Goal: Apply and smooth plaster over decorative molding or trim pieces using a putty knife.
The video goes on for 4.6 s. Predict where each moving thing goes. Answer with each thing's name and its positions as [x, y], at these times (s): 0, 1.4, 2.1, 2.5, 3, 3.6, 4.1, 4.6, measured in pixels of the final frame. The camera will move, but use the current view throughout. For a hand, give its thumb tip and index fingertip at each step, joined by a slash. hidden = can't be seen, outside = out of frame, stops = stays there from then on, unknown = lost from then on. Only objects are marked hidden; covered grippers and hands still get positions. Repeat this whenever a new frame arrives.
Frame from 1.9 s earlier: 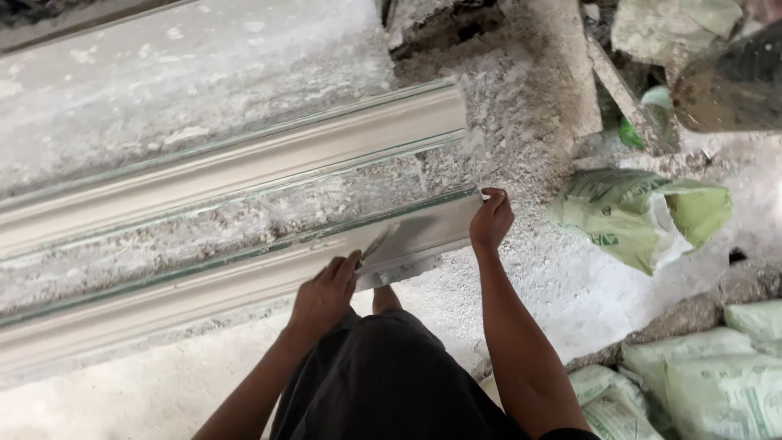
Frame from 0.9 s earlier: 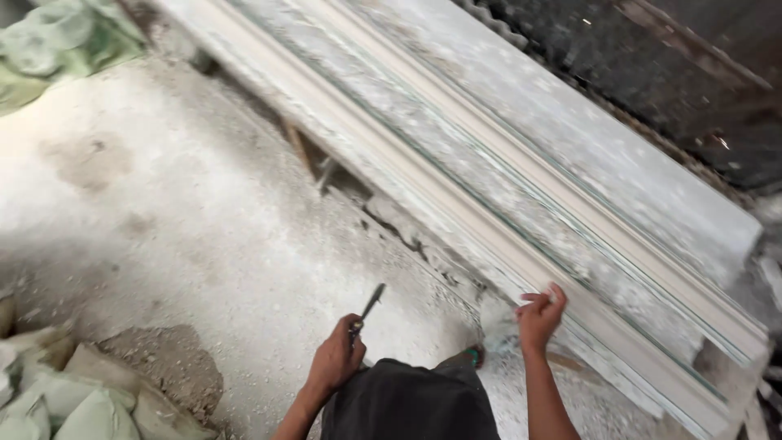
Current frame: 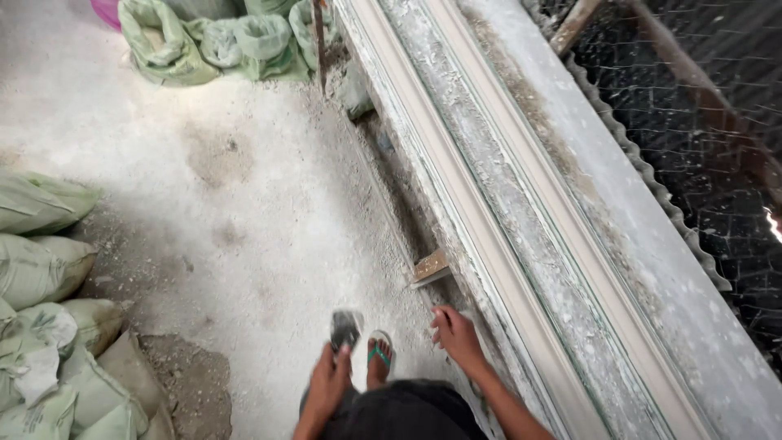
metal putty knife: [342, 341] [345, 5] outside outside outside outside outside [367, 3]
left hand: [345, 351]/[348, 356] [349, 4]/[346, 28] outside outside outside outside outside outside
right hand: [436, 315]/[430, 311] outside outside outside outside outside outside [369, 19]/[375, 12]

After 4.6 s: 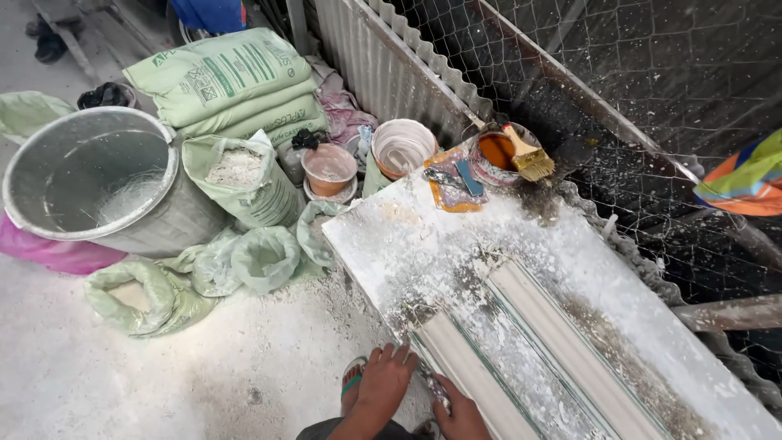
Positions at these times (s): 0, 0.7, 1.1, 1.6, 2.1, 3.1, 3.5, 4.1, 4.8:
metal putty knife: [428, 378] [419, 374] [421, 373] [421, 377] [415, 375] [421, 370] [411, 363] [416, 380] [399, 369]
left hand: [402, 375]/[410, 357] [396, 370]/[400, 352] [400, 369]/[405, 348] [404, 369]/[404, 350] [395, 367]/[399, 342] [406, 357]/[403, 345] [394, 352]/[394, 334] [400, 369]/[396, 354] [369, 369]/[382, 349]
right hand: [437, 406]/[435, 375] [425, 397]/[426, 371] [424, 393]/[427, 366] [424, 396]/[426, 368] [419, 396]/[420, 368] [428, 397]/[428, 368] [417, 386]/[418, 362] [420, 399]/[422, 375] [403, 388]/[405, 365]

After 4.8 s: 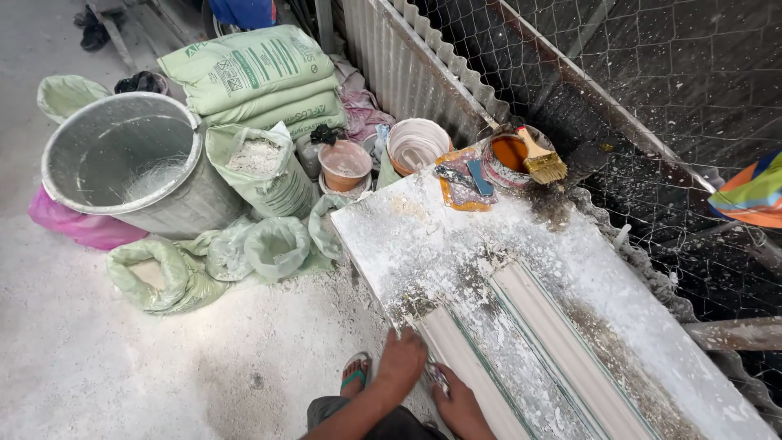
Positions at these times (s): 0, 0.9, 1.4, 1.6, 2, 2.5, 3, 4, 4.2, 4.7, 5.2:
metal putty knife: [431, 370] [394, 355] [453, 361] [427, 364] [447, 384] [467, 390] [468, 391] [490, 382] [484, 379] [480, 368] [474, 362]
left hand: [403, 368]/[415, 350] [397, 366]/[403, 373] [442, 388]/[437, 381] [416, 385]/[418, 372] [428, 384]/[422, 375] [459, 379]/[460, 382] [460, 378]/[463, 382] [484, 373]/[486, 375] [477, 368]/[479, 370] [472, 355]/[482, 357] [464, 351]/[474, 350]
right hand: [435, 389]/[437, 367] [410, 408]/[406, 377] [476, 428]/[472, 438] outside outside outside outside outside outside outside outside

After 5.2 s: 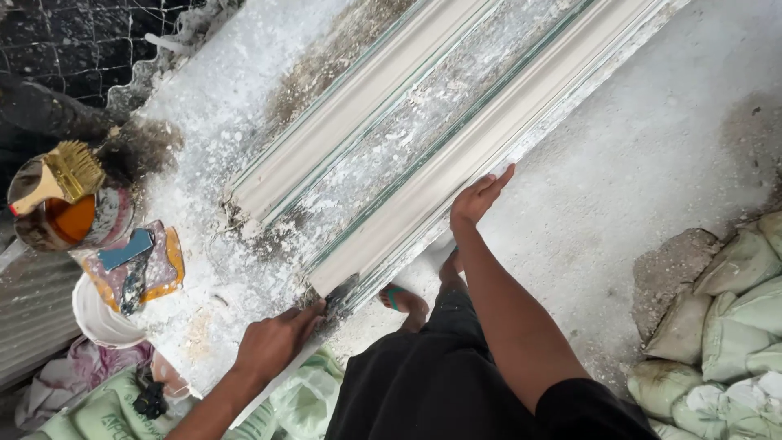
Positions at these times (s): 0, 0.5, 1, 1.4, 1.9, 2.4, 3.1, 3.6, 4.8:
metal putty knife: [330, 302] [337, 306] [333, 308] [339, 301] [328, 302] [335, 292] [370, 259] [353, 278] [339, 287]
left hand: [316, 324]/[318, 301] [326, 327]/[326, 304] [317, 331]/[321, 304] [325, 325]/[327, 298] [313, 326]/[320, 310] [317, 311]/[327, 296] [358, 273]/[359, 255] [333, 296]/[344, 278] [323, 306]/[328, 286]
right hand: [496, 177]/[513, 166] [497, 178]/[514, 167] [493, 179]/[511, 167] [492, 180]/[510, 169] [494, 178]/[517, 169] [491, 180]/[515, 172] [488, 182]/[507, 172] [489, 177]/[510, 169] [484, 189]/[503, 179]

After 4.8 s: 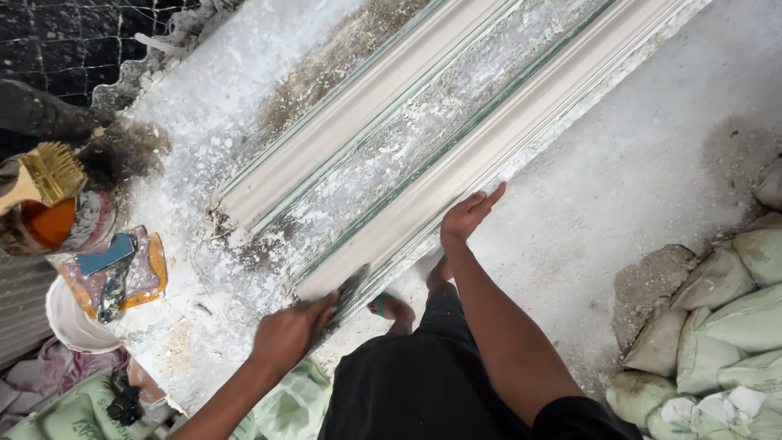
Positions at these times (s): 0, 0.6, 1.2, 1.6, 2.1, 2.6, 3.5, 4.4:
metal putty knife: [343, 293] [371, 264] [353, 272] [376, 260] [384, 250] [352, 278] [370, 261] [359, 273]
left hand: [328, 313]/[331, 292] [355, 284]/[362, 271] [337, 292]/[338, 274] [365, 282]/[369, 268] [367, 271]/[375, 254] [338, 300]/[338, 280] [352, 282]/[362, 265] [348, 294]/[347, 276]
right hand: [486, 195]/[505, 185] [481, 184]/[504, 175] [483, 187]/[500, 178] [479, 185]/[501, 177] [477, 185]/[499, 176] [473, 186]/[490, 176] [468, 187]/[493, 178] [466, 191]/[481, 180]

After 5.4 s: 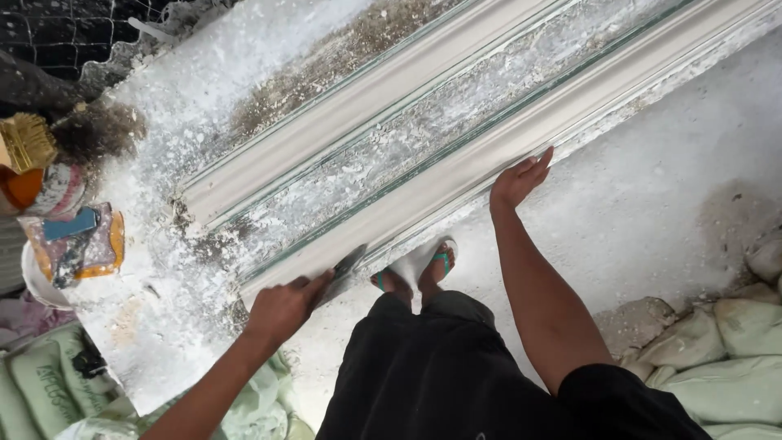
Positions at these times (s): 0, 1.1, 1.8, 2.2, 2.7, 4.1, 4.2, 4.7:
metal putty knife: [338, 270] [380, 253] [405, 241] [412, 233] [285, 314] [312, 304] [314, 302] [319, 307]
left hand: [321, 293]/[331, 275] [363, 276]/[371, 262] [384, 263]/[396, 247] [384, 259]/[403, 231] [233, 347]/[267, 310] [278, 332]/[298, 301] [279, 330]/[297, 300] [287, 338]/[303, 305]

